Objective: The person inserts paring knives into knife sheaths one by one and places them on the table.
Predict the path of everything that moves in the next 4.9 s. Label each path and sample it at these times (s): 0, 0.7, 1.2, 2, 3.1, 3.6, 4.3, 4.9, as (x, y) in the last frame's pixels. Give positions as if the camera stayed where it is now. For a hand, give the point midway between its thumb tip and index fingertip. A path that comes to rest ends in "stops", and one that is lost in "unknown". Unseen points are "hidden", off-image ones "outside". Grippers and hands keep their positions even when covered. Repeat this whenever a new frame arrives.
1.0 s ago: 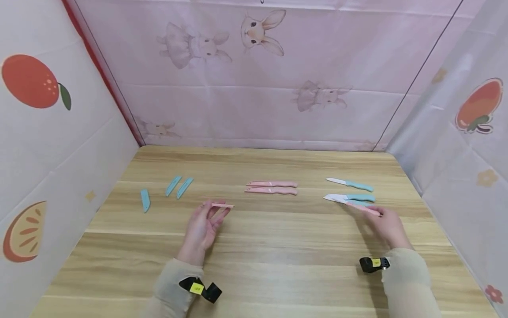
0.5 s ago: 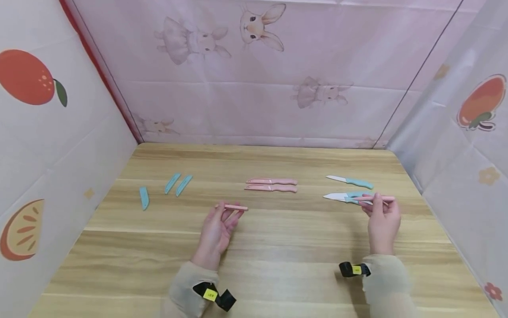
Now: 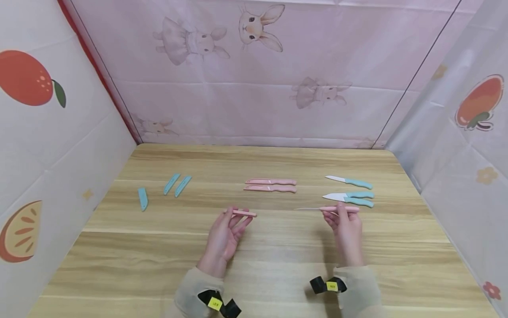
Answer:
pink knife sheath: (244, 213) (250, 215) (251, 216) (251, 217) (253, 218) stops
pink paring knife: (328, 209) (301, 217) (298, 217) (293, 218) (292, 219) (291, 220) stops
left hand: (230, 207) (236, 211) (236, 211) (237, 213) (239, 214) stops
right hand: (331, 204) (306, 209) (303, 211) (297, 213) (296, 214) (295, 214) stops

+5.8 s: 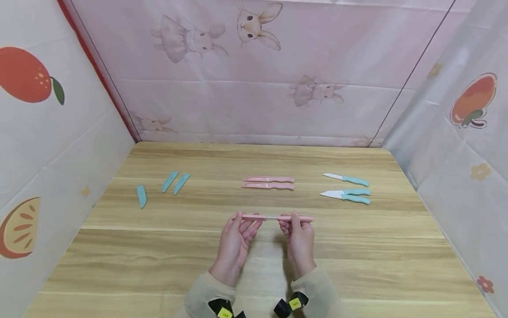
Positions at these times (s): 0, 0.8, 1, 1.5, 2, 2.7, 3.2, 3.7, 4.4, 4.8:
pink knife sheath: (253, 216) (254, 217) (255, 217) (255, 217) (255, 218) (256, 218) (257, 218) (257, 218) (256, 207) (252, 196)
pink paring knife: (282, 218) (281, 218) (280, 219) (280, 219) (278, 220) (277, 219) (276, 219) (275, 220) (277, 207) (273, 197)
left hand: (239, 213) (241, 214) (241, 214) (242, 214) (242, 214) (242, 214) (243, 215) (244, 215) (240, 205) (234, 195)
right hand: (285, 212) (284, 213) (284, 213) (282, 214) (281, 215) (280, 214) (279, 214) (279, 214) (297, 205) (296, 197)

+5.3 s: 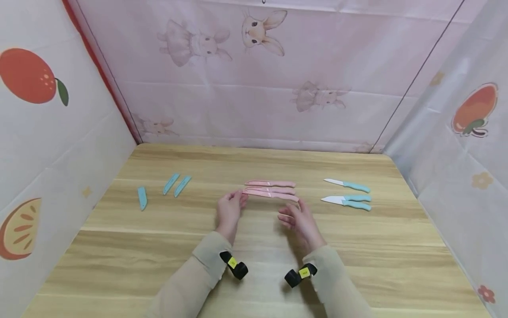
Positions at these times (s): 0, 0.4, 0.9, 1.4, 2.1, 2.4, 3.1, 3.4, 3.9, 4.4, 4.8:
teal knife sheath: (142, 198) (142, 198) (142, 198) (143, 195) (143, 192) (143, 188) (178, 196) (192, 204) (200, 213) (205, 214) (218, 213)
teal paring knife: (348, 185) (348, 185) (348, 185) (348, 185) (348, 185) (348, 185) (348, 185) (347, 184) (347, 184) (350, 175) (345, 167)
left hand: (239, 190) (242, 199) (239, 201) (145, 196) (140, 203) (138, 193) (172, 197) (182, 203) (191, 210) (195, 211) (208, 209)
right hand: (287, 200) (285, 201) (285, 200) (291, 200) (300, 200) (305, 198) (345, 180) (351, 182) (354, 186) (352, 179) (347, 173)

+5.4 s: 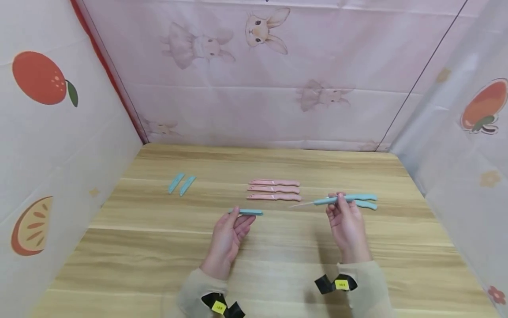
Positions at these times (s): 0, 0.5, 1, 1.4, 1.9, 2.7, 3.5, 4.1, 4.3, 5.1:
teal paring knife: (324, 201) (305, 212) (296, 214) (295, 216) (294, 217) (291, 217) (288, 218) stops
left hand: (236, 208) (240, 209) (240, 211) (241, 211) (242, 212) stops
right hand: (336, 193) (315, 208) (307, 210) (305, 212) (303, 213) (300, 213) (298, 214) stops

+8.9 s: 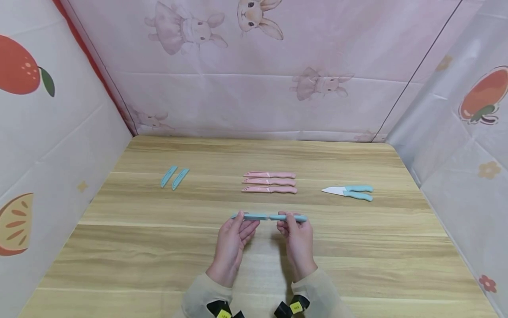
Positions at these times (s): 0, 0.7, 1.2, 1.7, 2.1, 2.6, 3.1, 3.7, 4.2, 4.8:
teal knife sheath: (250, 216) (254, 210) (255, 196) (254, 193) (253, 199) stops
teal paring knife: (275, 217) (275, 210) (275, 198) (273, 194) (271, 199) stops
left hand: (242, 212) (242, 206) (234, 194) (236, 198) (239, 203) (240, 205) (218, 183) (161, 175) (158, 176) (158, 171)
right hand: (283, 213) (297, 205) (304, 198) (294, 197) (288, 201) (288, 201) (290, 202) (298, 202) (333, 191) (362, 196)

